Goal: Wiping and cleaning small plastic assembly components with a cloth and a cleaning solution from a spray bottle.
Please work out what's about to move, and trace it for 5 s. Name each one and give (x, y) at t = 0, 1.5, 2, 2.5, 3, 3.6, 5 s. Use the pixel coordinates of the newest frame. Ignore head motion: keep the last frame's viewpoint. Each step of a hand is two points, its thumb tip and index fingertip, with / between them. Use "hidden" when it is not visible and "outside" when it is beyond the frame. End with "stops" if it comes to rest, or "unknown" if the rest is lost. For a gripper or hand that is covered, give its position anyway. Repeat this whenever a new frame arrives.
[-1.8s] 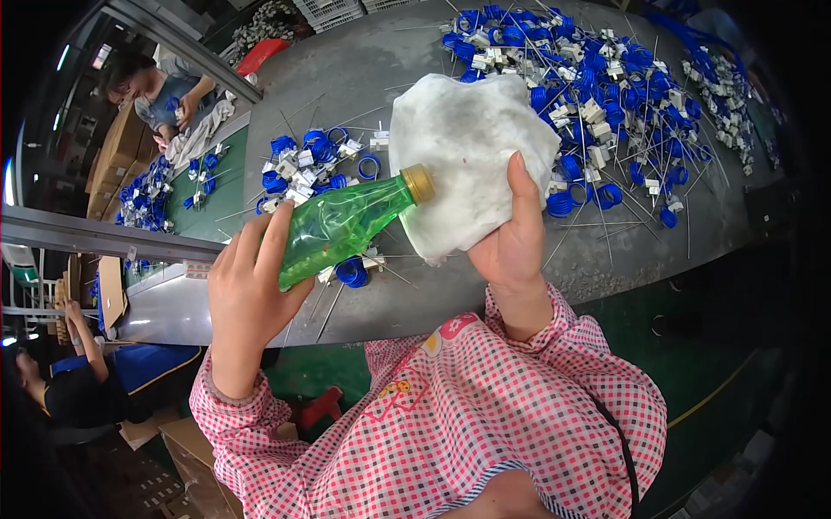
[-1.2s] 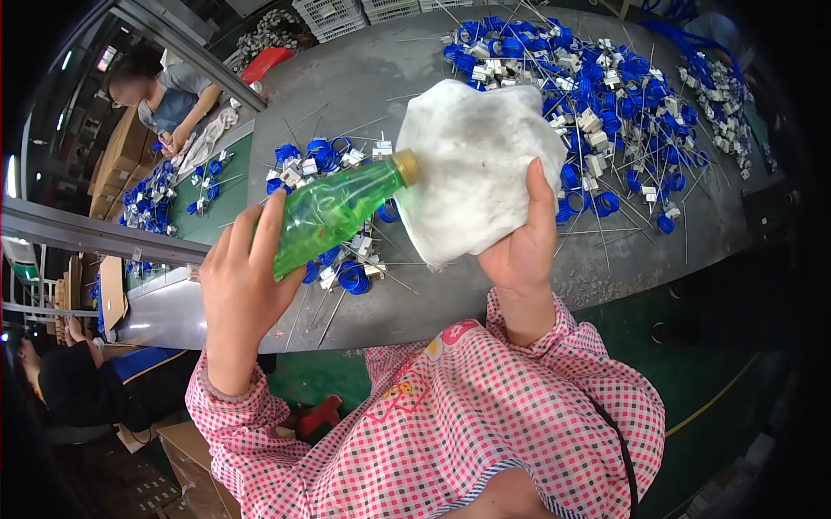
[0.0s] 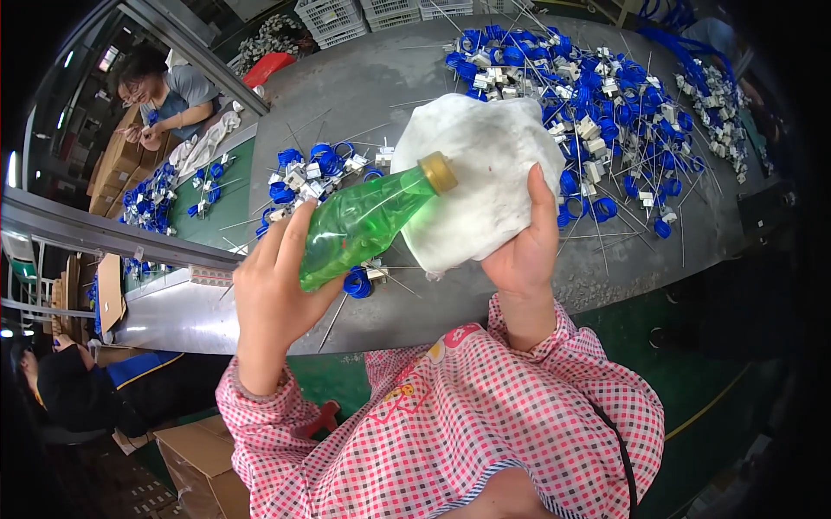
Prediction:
green plastic bottle with gold cap: (364, 221) (231, 313) stops
white cleaning cloth: (478, 179) (662, 215) (639, 205) (614, 195) (533, 183) (447, 217) (447, 191)
white and metal component with blue coil and probe: hidden hidden (501, 134) (417, 129) (427, 217) (412, 246) (390, 238)
left hand: (334, 269)/(317, 203) (221, 332)/(188, 336) (495, 164)/(505, 156) (424, 138)/(408, 104) (432, 232)/(411, 187) (426, 256)/(401, 223) (402, 248)/(377, 216)
right hand: (541, 168)/(497, 135) (704, 244)/(697, 217) unknown

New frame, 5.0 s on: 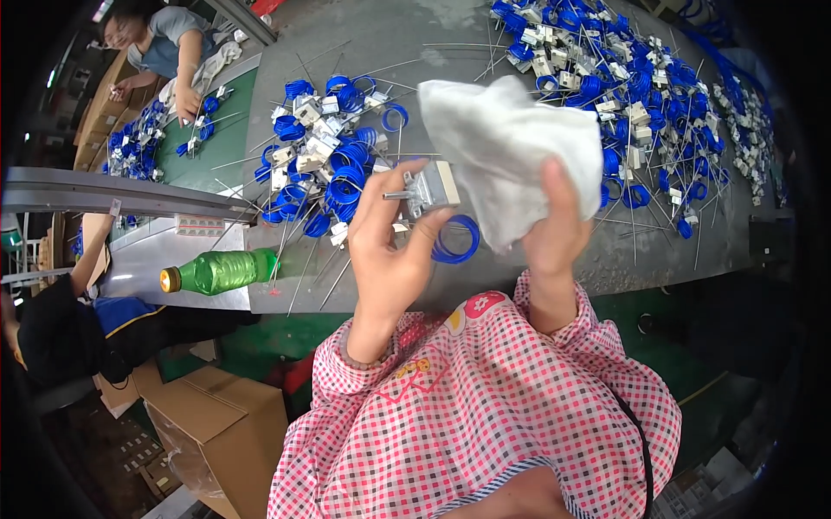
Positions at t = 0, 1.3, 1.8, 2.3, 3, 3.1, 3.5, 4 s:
white cleaning cloth: (513, 153) (528, 179) (462, 184) (461, 192) (449, 190) (473, 181) (451, 178) (486, 171)
white and metal component with blue coil and probe: (432, 197) (368, 177) (381, 179) (354, 182) (348, 180) (375, 186) (374, 191) (380, 187)
left hand: (445, 211)/(419, 169) (336, 189)/(356, 148) (416, 202)/(415, 175) (367, 201)/(379, 177) (375, 203)/(375, 173) (366, 205)/(366, 175) (373, 207)/(375, 181) (375, 205)/(383, 171)
right hand: (543, 171)/(534, 127) (578, 158)/(560, 139) (435, 216)/(432, 181) (480, 215)/(479, 176) (457, 222)/(454, 179) (506, 190)/(497, 153) (429, 220)/(435, 179) (497, 180)/(502, 144)

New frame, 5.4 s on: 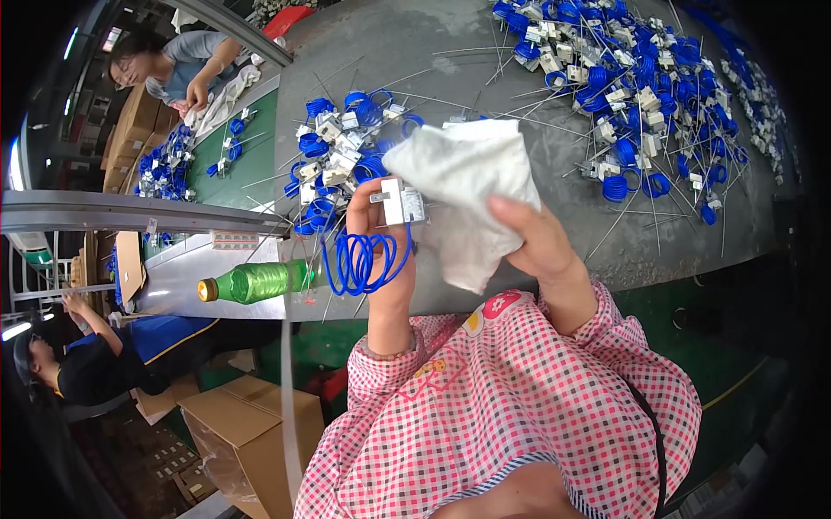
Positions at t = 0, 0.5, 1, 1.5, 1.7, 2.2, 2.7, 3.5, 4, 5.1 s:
white cleaning cloth: (470, 188) (469, 192) (497, 183) (473, 208) (477, 204) (474, 195) (468, 207) (441, 207) (452, 210) (454, 205)
white and metal component with blue coil and probe: (393, 217) (399, 228) (381, 263) (410, 270) (411, 267) (417, 266) (421, 275) (431, 279) (444, 283) (434, 269)
left hand: (397, 210)/(378, 179) (421, 228)/(390, 193) (391, 258)/(348, 229) (420, 276)/(385, 240) (416, 268)/(382, 235) (414, 257)/(398, 232) (419, 265)/(409, 251) (419, 259)/(411, 241) (425, 269)/(423, 250) (432, 272)/(427, 266)
right hand: (502, 195)/(464, 162) (469, 229)/(465, 180) (513, 182)/(509, 129) (454, 250)/(454, 182) (455, 249)/(461, 181) (460, 228)/(456, 166) (466, 247)/(461, 178) (478, 221)/(445, 190) (470, 240)/(458, 199) (458, 203)/(434, 185)

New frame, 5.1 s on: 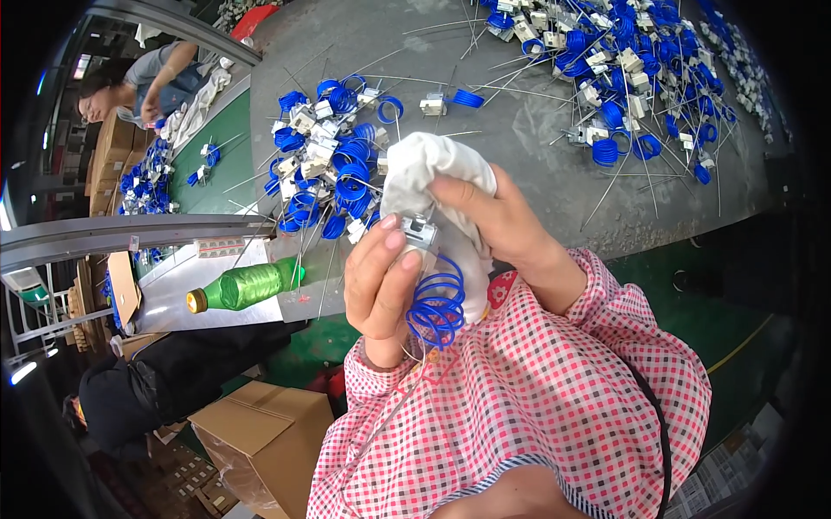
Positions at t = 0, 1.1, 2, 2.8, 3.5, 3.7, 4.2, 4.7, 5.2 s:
white cleaning cloth: (438, 182) (441, 176) (438, 173) (442, 179) (452, 181) (450, 180) (453, 182) (454, 182) (452, 171)
white and metal component with blue coil and probe: (423, 252) (408, 243) (408, 240) (406, 248) (414, 252) (414, 252) (416, 252) (433, 250) (425, 250)
left hand: (422, 255)/(415, 249) (412, 238)/(380, 213) (409, 237)/(379, 211) (413, 252)/(373, 223) (429, 277)/(383, 228) (428, 271)/(385, 225) (428, 270)/(390, 228) (436, 263)/(435, 246) (430, 261)/(429, 247)
right hand: (442, 179)/(414, 162) (428, 192)/(417, 171) (427, 184)/(416, 165) (439, 173)/(414, 164) (446, 208)/(431, 185) (445, 202)/(428, 183) (449, 204)/(432, 185) (454, 203)/(427, 167) (474, 163)/(433, 155)

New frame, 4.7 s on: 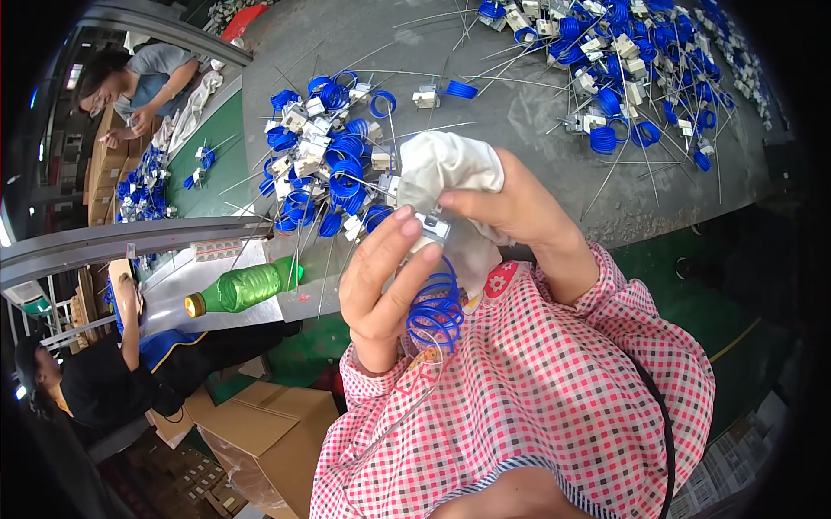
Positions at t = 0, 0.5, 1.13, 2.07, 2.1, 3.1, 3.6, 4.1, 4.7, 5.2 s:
white cleaning cloth: (449, 175) (446, 164) (446, 184) (452, 181) (453, 182) (497, 159) (478, 137) (440, 124) (493, 67) (563, 239)
white and metal component with blue coil and probe: (430, 247) (421, 247) (432, 252) (434, 252) (435, 252) (430, 261) (421, 231) (376, 174) (367, 163) (367, 163)
small pile of blue-coiled components: (318, 153) (318, 153) (318, 153) (318, 153) (318, 153) (318, 153) (324, 157) (299, 134) (298, 124) (298, 124)
left hand: (433, 260)/(431, 242) (427, 258)/(425, 243) (436, 265)/(432, 247) (434, 265)/(428, 246) (435, 265)/(430, 246) (435, 252)/(425, 230) (427, 237)/(408, 211) (385, 184)/(362, 161) (353, 190)/(342, 156) (254, 302)/(223, 355)
right hand: (450, 197)/(421, 161) (469, 156)/(427, 148) (450, 205)/(428, 180) (462, 208)/(432, 173) (462, 208)/(432, 173) (519, 130)/(501, 112) (445, 105)/(453, 78) (397, 109)/(399, 77) (543, 44)/(513, 35) (626, 183)/(577, 174)

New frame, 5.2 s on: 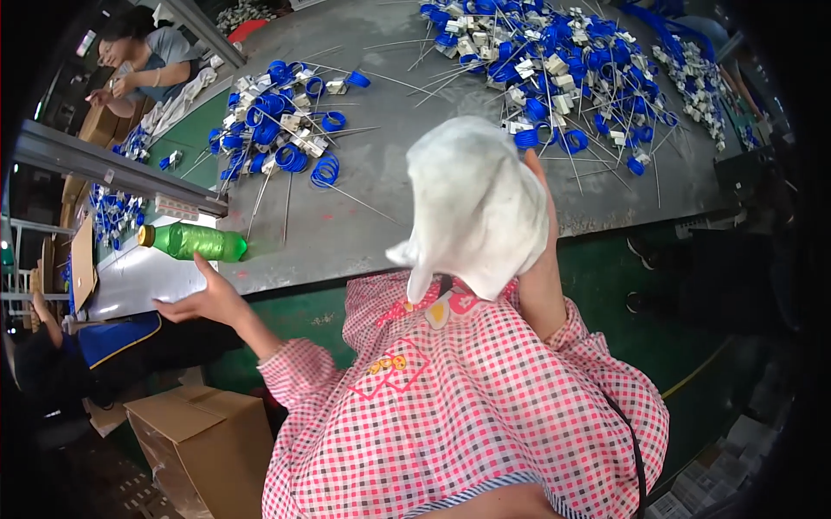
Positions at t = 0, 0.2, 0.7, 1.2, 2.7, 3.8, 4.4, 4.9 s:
green plastic bottle with gold cap: (192, 241) (192, 241) (193, 253) (289, 163) (334, 134) (217, 253) (188, 266) (215, 205)
white cleaning cloth: (473, 205) (455, 221) (416, 150) (438, 106) (466, 113) (485, 100) (602, 125) (632, 177)
left hand: (195, 260)/(157, 302) (199, 253)/(158, 278) (209, 249)/(178, 258) (278, 211)/(257, 152) (306, 177)/(329, 104) (245, 236)/(201, 255) (207, 255)/(184, 286) (494, 147)/(505, 121)
right hand: (531, 153)/(480, 143) (523, 177)/(456, 173) (458, 127)/(422, 124) (440, 154)/(437, 114) (461, 171)/(455, 119) (533, 108)/(517, 84) (646, 144)/(641, 126) (673, 209)/(668, 184)

